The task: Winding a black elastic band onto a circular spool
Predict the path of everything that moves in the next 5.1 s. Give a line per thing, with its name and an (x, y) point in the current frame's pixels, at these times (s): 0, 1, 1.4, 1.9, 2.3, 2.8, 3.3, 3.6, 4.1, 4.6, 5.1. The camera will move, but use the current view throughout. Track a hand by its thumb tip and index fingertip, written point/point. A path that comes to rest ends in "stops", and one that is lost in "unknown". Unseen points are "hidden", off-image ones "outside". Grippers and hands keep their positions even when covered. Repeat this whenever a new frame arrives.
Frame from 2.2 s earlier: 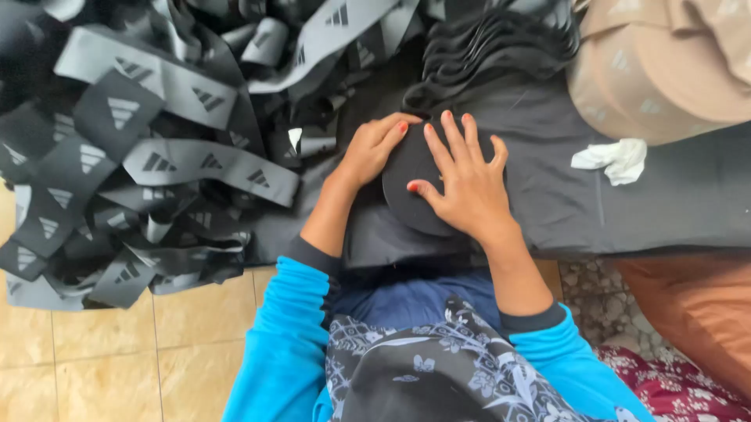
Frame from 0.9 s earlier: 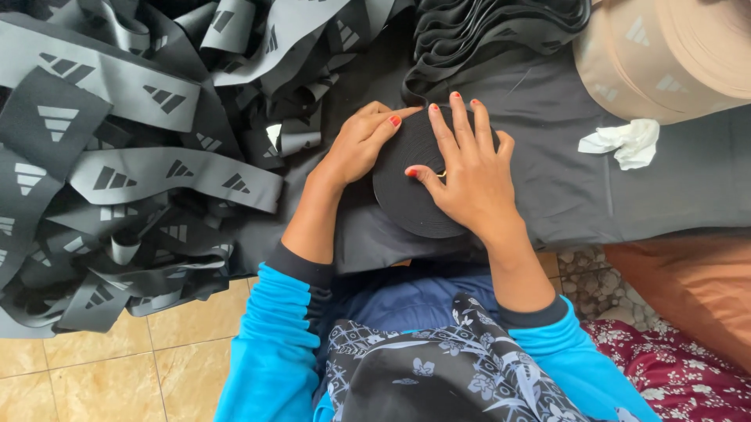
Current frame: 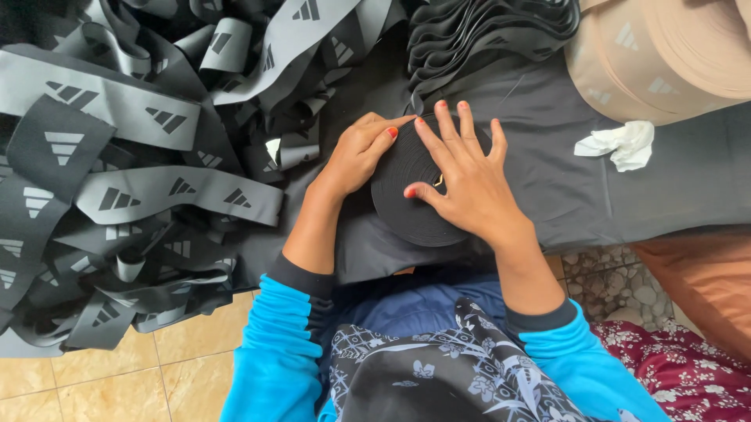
right hand: (404, 192)/(418, 122) (397, 195)/(411, 121) (405, 188)/(432, 127) (407, 197)/(418, 131) (390, 172)/(410, 109) (413, 180)/(444, 125) (398, 171)/(428, 94) (395, 168)/(415, 108) (417, 177)/(441, 127) (422, 174)/(428, 114) (421, 162)/(451, 113)

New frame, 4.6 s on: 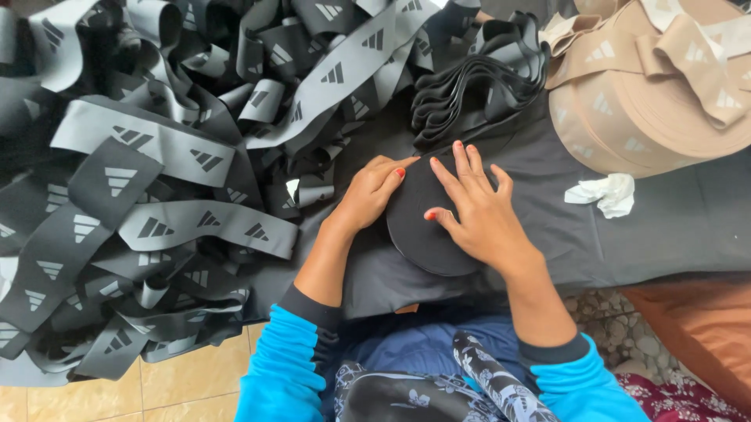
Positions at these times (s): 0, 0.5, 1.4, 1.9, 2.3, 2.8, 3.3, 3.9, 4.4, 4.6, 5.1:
right hand: (427, 212)/(433, 160) (426, 202)/(453, 160) (514, 100)/(512, 70) (526, 57)/(536, 16) (443, 189)/(448, 148) (418, 212)/(441, 166) (413, 233)/(425, 170) (418, 224)/(441, 178) (419, 230)/(431, 169) (405, 215)/(421, 164) (420, 214)/(437, 169)

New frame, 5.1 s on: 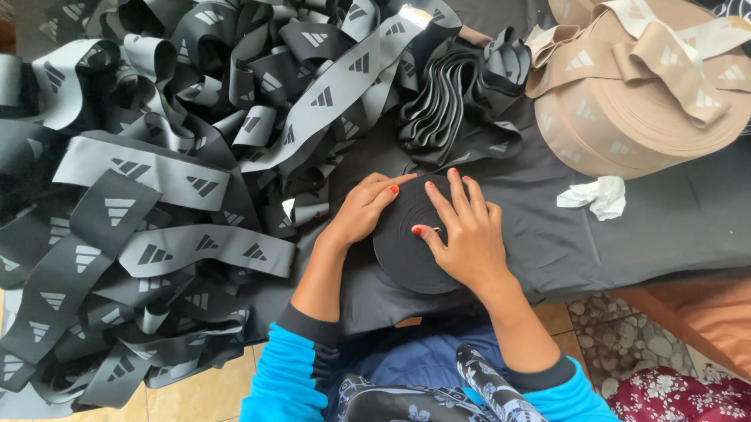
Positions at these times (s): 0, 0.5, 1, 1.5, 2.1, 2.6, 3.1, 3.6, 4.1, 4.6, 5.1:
right hand: (414, 228)/(428, 183) (413, 223)/(436, 177) (414, 236)/(423, 183) (415, 229)/(435, 185) (412, 237)/(425, 177) (410, 233)/(433, 186) (410, 246)/(417, 190) (414, 229)/(438, 183) (407, 239)/(424, 177) (415, 235)/(443, 189) (413, 242)/(431, 184)

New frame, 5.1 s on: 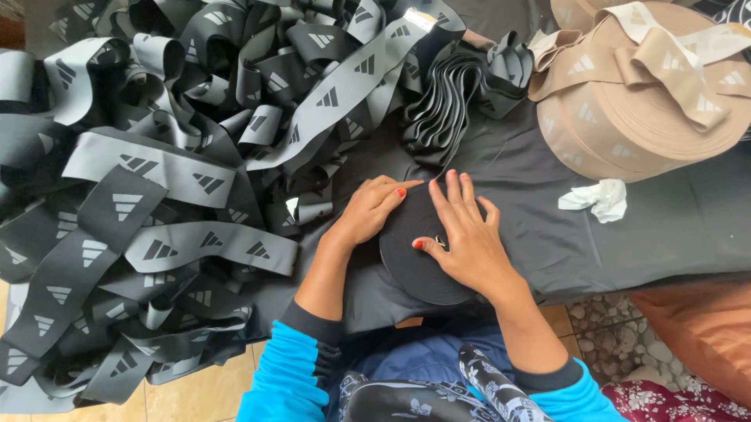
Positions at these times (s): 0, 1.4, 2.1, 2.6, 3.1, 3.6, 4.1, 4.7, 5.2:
right hand: (415, 241)/(434, 184) (409, 241)/(431, 172) (413, 242)/(439, 191) (413, 243)/(437, 173) (416, 240)/(441, 190) (409, 245)/(429, 176) (416, 241)/(437, 194) (402, 232)/(416, 178) (409, 246)/(427, 190)

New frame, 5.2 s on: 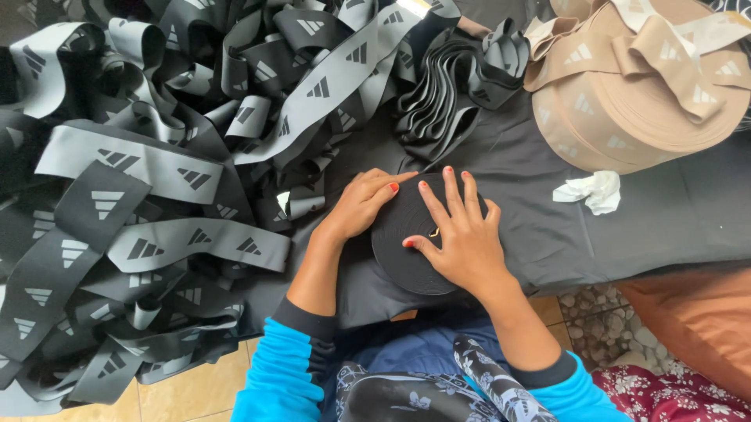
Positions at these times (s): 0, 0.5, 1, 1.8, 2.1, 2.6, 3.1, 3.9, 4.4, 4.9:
right hand: (405, 240)/(422, 183) (404, 224)/(424, 171) (404, 252)/(414, 191) (405, 240)/(428, 189) (404, 245)/(419, 190) (415, 249)/(417, 187) (411, 229)/(434, 176) (394, 234)/(405, 177) (415, 233)/(437, 182) (410, 235)/(433, 163)

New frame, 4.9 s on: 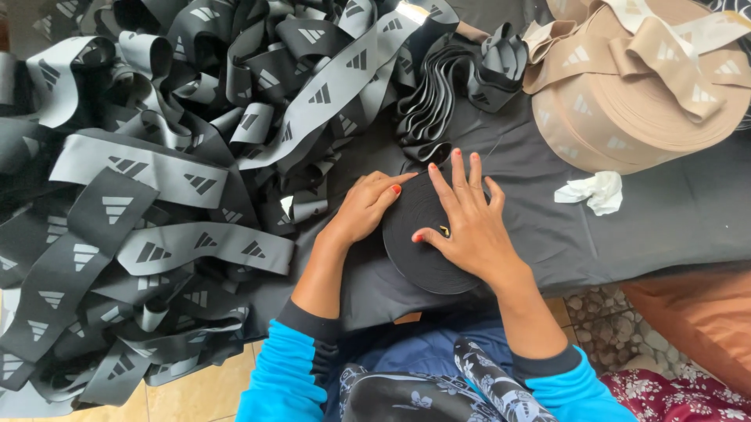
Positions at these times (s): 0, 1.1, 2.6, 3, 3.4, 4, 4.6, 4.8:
right hand: (411, 237)/(432, 165) (408, 212)/(432, 161) (420, 227)/(450, 170) (422, 233)/(438, 183) (416, 239)/(428, 174) (424, 227)/(445, 183) (421, 232)/(422, 183) (401, 238)/(415, 170)

